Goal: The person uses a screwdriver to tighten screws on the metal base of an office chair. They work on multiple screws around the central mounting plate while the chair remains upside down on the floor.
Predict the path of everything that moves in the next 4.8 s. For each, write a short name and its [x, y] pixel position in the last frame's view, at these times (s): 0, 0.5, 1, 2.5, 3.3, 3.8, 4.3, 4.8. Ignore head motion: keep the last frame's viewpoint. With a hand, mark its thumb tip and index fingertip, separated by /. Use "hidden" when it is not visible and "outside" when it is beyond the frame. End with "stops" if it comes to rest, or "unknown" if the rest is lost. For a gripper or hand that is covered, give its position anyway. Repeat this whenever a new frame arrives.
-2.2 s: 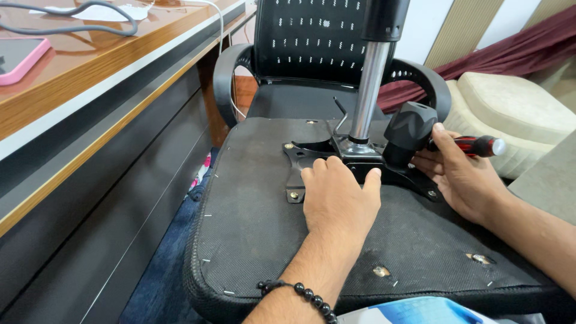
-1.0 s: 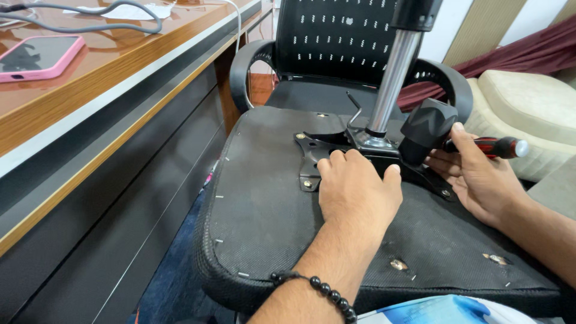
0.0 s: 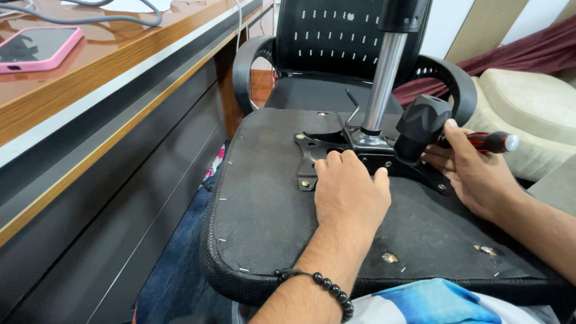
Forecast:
red and black screwdriver: [481, 141] [489, 143] [490, 139] [498, 143] [505, 152] stops
left hand: [385, 172]/[352, 168] [390, 169]/[354, 167] [387, 163]/[354, 165] [387, 160]/[354, 160] [385, 160]/[351, 160] [385, 162]/[352, 158] stops
right hand: [452, 127]/[441, 135] [459, 126]/[442, 134] [457, 126]/[443, 137] [463, 128]/[450, 140] [467, 133]/[457, 141] [468, 137]/[462, 146] stops

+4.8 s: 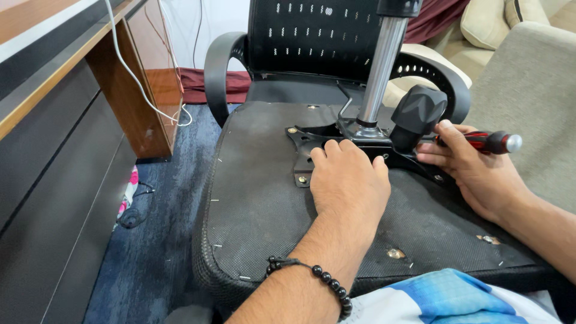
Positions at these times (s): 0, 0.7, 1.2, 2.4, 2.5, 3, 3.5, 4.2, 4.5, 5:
red and black screwdriver: [480, 140] [479, 141] [473, 178] [452, 193] [428, 197] [485, 165] [473, 155] [464, 162] [463, 164] [460, 165]
left hand: [383, 160]/[346, 158] [382, 159]/[347, 159] [376, 150]/[342, 149] [300, 139]/[295, 118] [317, 156]/[313, 137] [360, 174]/[361, 165] [353, 175]/[343, 156] [331, 172]/[323, 164] [336, 187]/[332, 183] [337, 175]/[332, 169]
right hand: [445, 127]/[436, 134] [444, 127]/[433, 131] [427, 160]/[433, 139] [407, 196]/[406, 171] [391, 210]/[390, 171] [446, 143]/[426, 157] [444, 137]/[424, 154] [435, 144]/[416, 158] [429, 147]/[413, 161] [428, 148]/[411, 160]

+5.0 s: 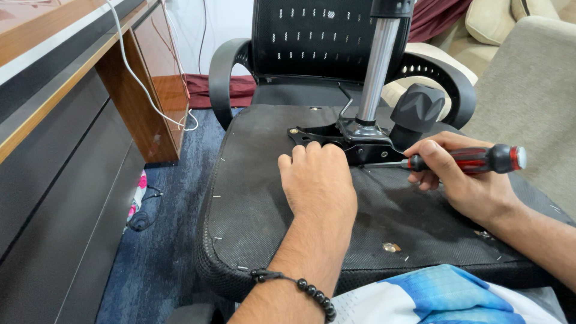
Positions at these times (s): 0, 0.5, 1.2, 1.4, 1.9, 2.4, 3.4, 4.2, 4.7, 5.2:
red and black screwdriver: [459, 161] [455, 158] [450, 167] [449, 168] [446, 168] [449, 170] [458, 175] [457, 195] [436, 202] [430, 205]
left hand: [336, 173]/[331, 167] [344, 187]/[340, 172] [329, 163]/[322, 149] [337, 168]/[332, 160] [341, 176]/[327, 160] [338, 170]/[330, 157] [334, 169]/[331, 162] stops
right hand: [426, 145]/[410, 157] [421, 144]/[407, 156] [412, 155]/[402, 157] [412, 154]/[401, 157] [409, 156]/[399, 158] [411, 158]/[400, 159] [420, 160]/[409, 161] [413, 192]/[407, 176] [392, 206]/[388, 182] [388, 208]/[385, 184]

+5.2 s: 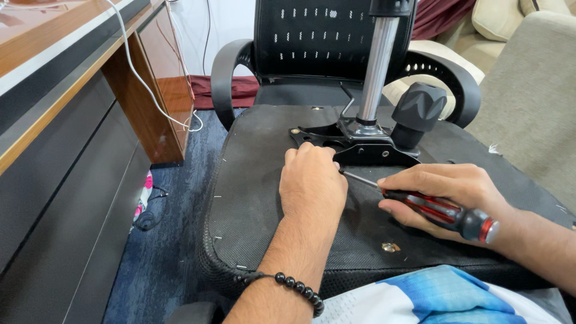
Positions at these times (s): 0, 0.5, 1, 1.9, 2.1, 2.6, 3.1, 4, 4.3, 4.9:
red and black screwdriver: [430, 208] [426, 212] [431, 202] [433, 189] [433, 184] [422, 180] [421, 192] [422, 180] [429, 174] [425, 174]
left hand: [336, 167]/[332, 163] [338, 167]/[331, 164] [333, 170]/[321, 153] [336, 171]/[334, 161] [362, 180]/[348, 171] [346, 181]/[346, 176] [355, 181]/[353, 180] [352, 185]/[350, 183] [351, 187]/[350, 181] [348, 179]/[348, 177]
right hand: [388, 211]/[384, 187] [384, 212]/[382, 188] [388, 206]/[383, 182] [388, 198]/[387, 174] [389, 193]/[387, 170] [435, 196]/[418, 164] [418, 211]/[424, 173] [440, 197]/[452, 160] [440, 183]/[477, 154] [436, 189]/[453, 155]

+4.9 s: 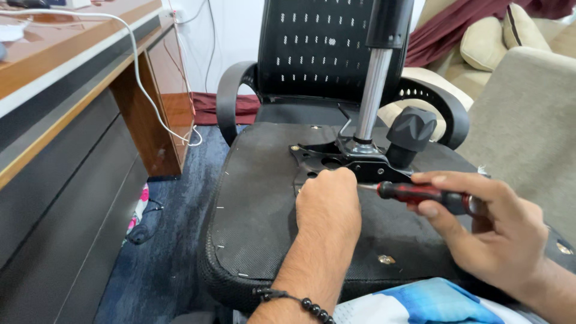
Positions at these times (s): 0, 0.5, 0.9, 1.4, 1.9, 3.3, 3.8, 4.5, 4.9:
red and black screwdriver: [416, 194] [409, 202] [412, 196] [415, 193] [407, 209] [397, 214] [409, 213] [401, 214] [401, 205]
left hand: [343, 197]/[343, 195] [341, 198]/[343, 194] [347, 193]/[349, 195] [340, 191]/[345, 190] [365, 201]/[346, 199] [347, 209]/[349, 201] [351, 212]/[348, 200] [344, 210]/[347, 206] [345, 203]/[346, 202]
right hand: [426, 209]/[441, 178] [427, 232]/[440, 195] [433, 205]/[467, 183] [431, 208]/[440, 177] [416, 234]/[425, 194] [398, 244]/[411, 194] [398, 236]/[416, 199] [410, 245]/[415, 205] [404, 229]/[424, 193]

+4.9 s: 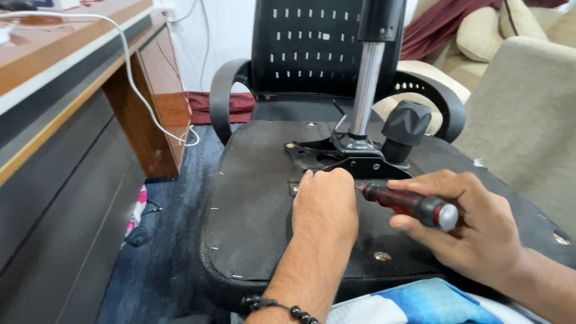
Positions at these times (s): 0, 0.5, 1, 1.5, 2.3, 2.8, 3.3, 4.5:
red and black screwdriver: [398, 200] [399, 204] [404, 205] [402, 207] [410, 201] [407, 205] [391, 204] [395, 207]
left hand: [342, 199]/[344, 198] [344, 204]/[343, 200] [346, 188]/[345, 189] [347, 199]/[343, 200] [344, 191]/[343, 192] [341, 189]/[342, 190] [335, 187]/[338, 192] [344, 186]/[334, 178]
right hand: [401, 225]/[421, 188] [413, 229]/[412, 190] [422, 234]/[423, 203] [411, 235]/[420, 198] [423, 204]/[432, 178] [399, 219]/[395, 207] [427, 226]/[414, 197] [423, 237]/[419, 199]

